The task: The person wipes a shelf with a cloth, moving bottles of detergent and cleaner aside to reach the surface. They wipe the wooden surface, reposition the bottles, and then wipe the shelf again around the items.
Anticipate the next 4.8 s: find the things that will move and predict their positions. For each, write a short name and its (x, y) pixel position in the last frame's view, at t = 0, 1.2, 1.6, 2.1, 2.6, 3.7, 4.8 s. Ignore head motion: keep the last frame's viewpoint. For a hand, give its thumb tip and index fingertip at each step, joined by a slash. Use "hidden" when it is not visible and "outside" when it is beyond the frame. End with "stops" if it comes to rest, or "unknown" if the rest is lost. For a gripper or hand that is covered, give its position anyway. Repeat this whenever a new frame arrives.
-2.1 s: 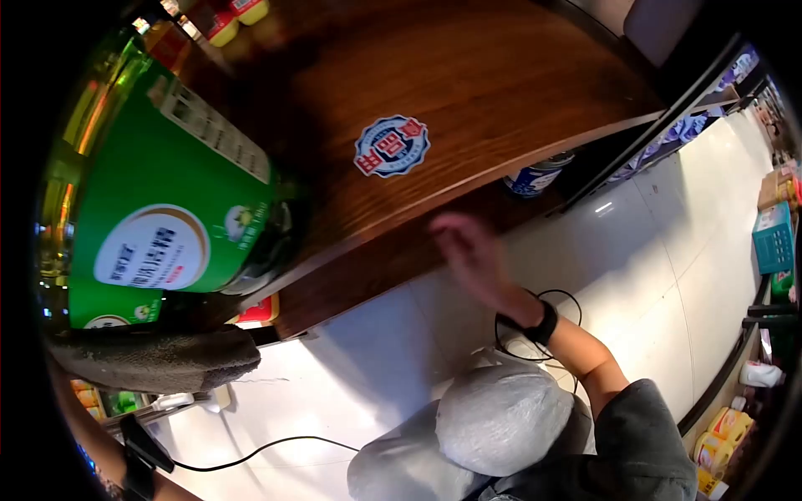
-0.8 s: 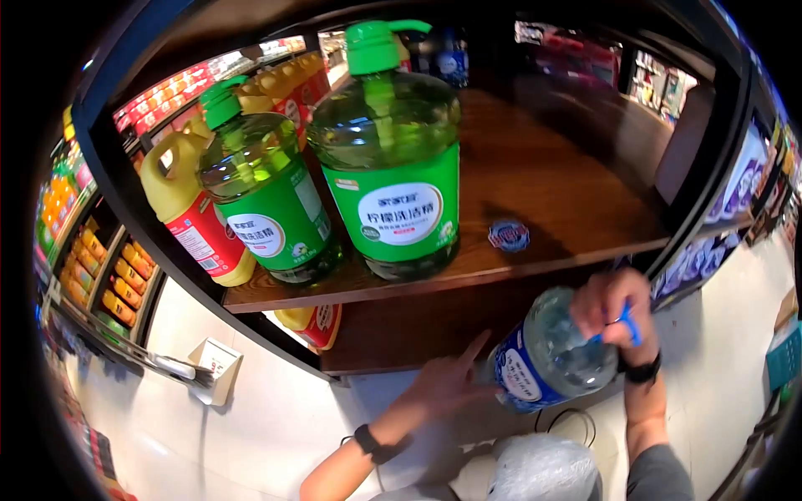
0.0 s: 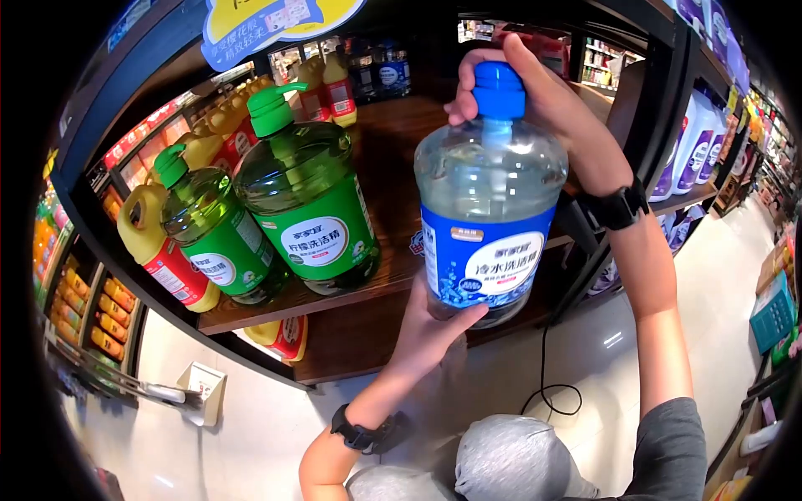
clear pump bottle with blue label: (489, 213) (399, 171) (411, 170) (412, 171) (384, 169) (347, 274) (347, 274)
grey cleaning cloth: (439, 369) (416, 357) (316, 360) (372, 347) hidden (478, 300) (328, 324)
left hand: (487, 308)/(453, 257) (419, 288)/(404, 246) (360, 280)/(358, 287) (344, 282)/(344, 280) (420, 325)/(421, 319) (474, 323)/(470, 311) (345, 346)/(339, 336)
right hand: (509, 28)/(464, 91) (410, 40)/(373, 63) (430, 190)/(445, 149) (435, 188)/(435, 146) (439, 235)/(462, 178) (476, 284)/(484, 269) (325, 324)/(322, 300)

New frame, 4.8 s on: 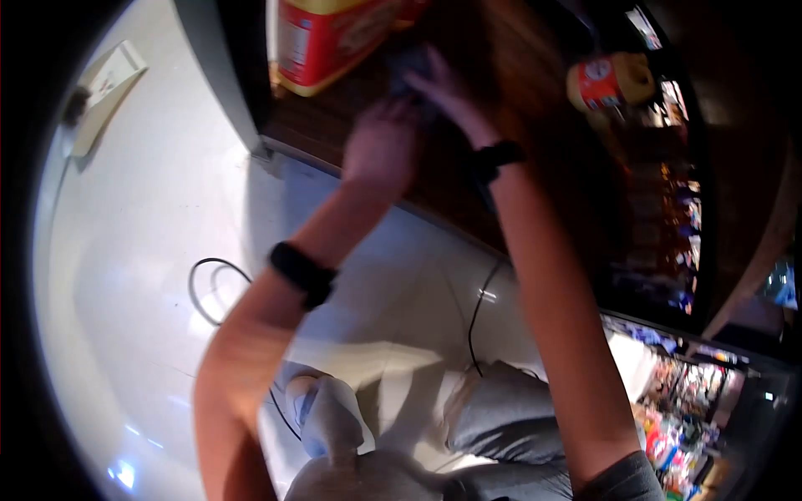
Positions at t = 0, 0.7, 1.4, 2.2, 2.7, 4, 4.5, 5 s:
grey cleaning cloth: (411, 81) (496, 132) (366, 119) (363, 120) (434, 71) (490, 144) (501, 71) (552, 129)
left hand: (416, 142)/(417, 116) (499, 162)/(502, 149) (380, 196)/(393, 165) (367, 206)/(377, 171) (441, 110)/(444, 77) (470, 164)/(473, 159) (510, 122)/(500, 95) (554, 182)/(549, 160)
right hand: (400, 76)/(421, 43) (520, 106)/(540, 98) (383, 123)/(368, 90) (373, 141)/(350, 101) (441, 62)/(439, 39) (484, 79)/(502, 61) (483, 22)/(485, 11) (549, 93)/(554, 81)

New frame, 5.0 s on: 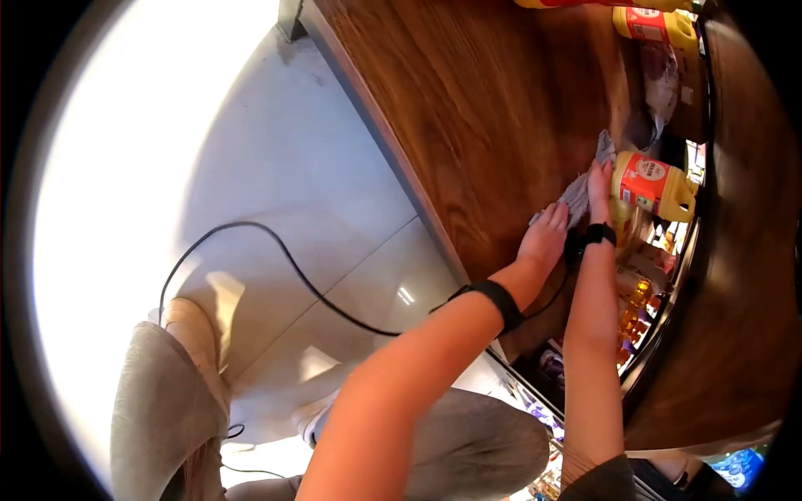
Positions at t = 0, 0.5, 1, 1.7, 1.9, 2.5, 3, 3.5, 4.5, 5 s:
grey cleaning cloth: (579, 190) (469, 104) (504, 322) (487, 220) (537, 289) (516, 287) (535, 312) (545, 288) (506, 316) (517, 280)
left hand: (555, 240)/(561, 217) (389, 213)/(399, 207) (486, 320)/(497, 318) (436, 193)/(471, 221) (528, 278)/(534, 293) (498, 274)/(519, 274) (503, 333)/(530, 322) (512, 312)/(542, 303) (482, 325)/(497, 317) (469, 283)/(496, 280)
right hand: (594, 158)/(604, 151) (471, 73)/(501, 42) (532, 280)/(549, 273) (560, 188)/(564, 177) (571, 289)/(580, 286) (518, 306)/(521, 298) (542, 324)/(544, 335) (564, 293)/(571, 293) (513, 329)/(528, 338) (525, 294)/(534, 296)

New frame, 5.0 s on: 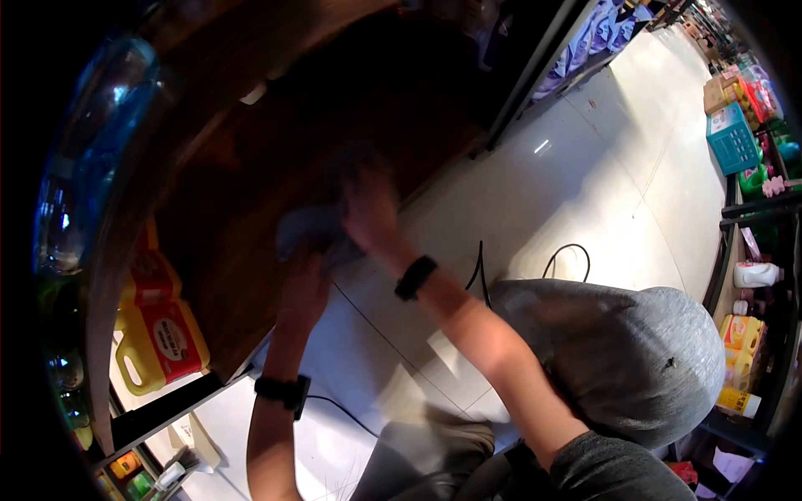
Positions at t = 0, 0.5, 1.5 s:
grey cleaning cloth: (323, 225) (290, 366) outside
left hand: (329, 275)/(323, 252) (263, 374)/(247, 356) outside
right hand: (342, 199)/(350, 178) (281, 337)/(260, 322) outside

